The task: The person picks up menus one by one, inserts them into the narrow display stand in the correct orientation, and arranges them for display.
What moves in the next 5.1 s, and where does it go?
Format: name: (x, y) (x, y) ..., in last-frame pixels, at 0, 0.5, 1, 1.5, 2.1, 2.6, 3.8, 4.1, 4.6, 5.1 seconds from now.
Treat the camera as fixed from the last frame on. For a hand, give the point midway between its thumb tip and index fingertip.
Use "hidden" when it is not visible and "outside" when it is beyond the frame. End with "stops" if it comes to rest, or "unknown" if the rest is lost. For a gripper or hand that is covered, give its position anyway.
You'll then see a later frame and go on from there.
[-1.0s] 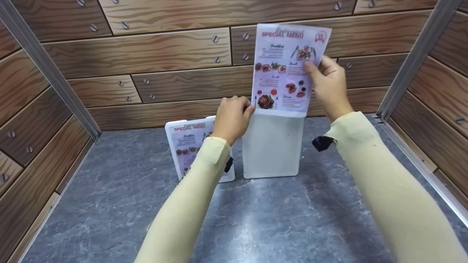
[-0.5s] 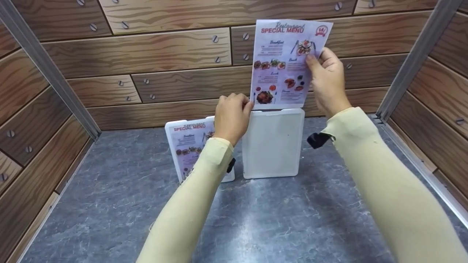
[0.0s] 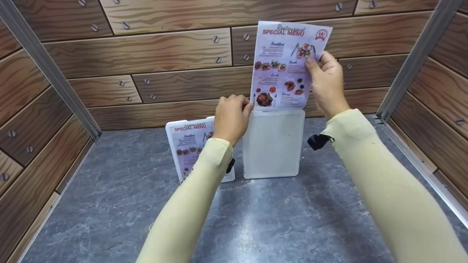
printed special menu sheet: (288, 67) (286, 67) (285, 66) (287, 72) (285, 73) (277, 80) (275, 98) (273, 104) (280, 110) (274, 113)
right hand: (310, 60) (309, 60) (308, 60) (310, 75) (309, 79) (301, 84) (299, 99) (298, 105) (303, 98) (297, 99)

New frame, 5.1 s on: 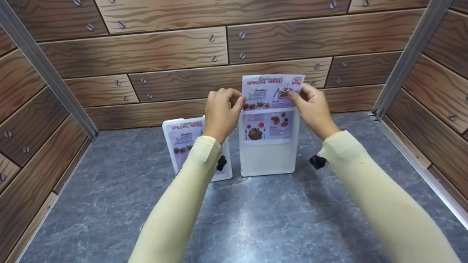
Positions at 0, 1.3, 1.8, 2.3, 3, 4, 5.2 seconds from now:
printed special menu sheet: (270, 110) (268, 131) (267, 130) (266, 139) (268, 142) stops
left hand: (250, 104) (249, 115) (250, 104) (250, 111) (251, 117) (234, 123) (186, 164)
right hand: (292, 96) (295, 109) (297, 100) (294, 107) (295, 110) (303, 116) (301, 145)

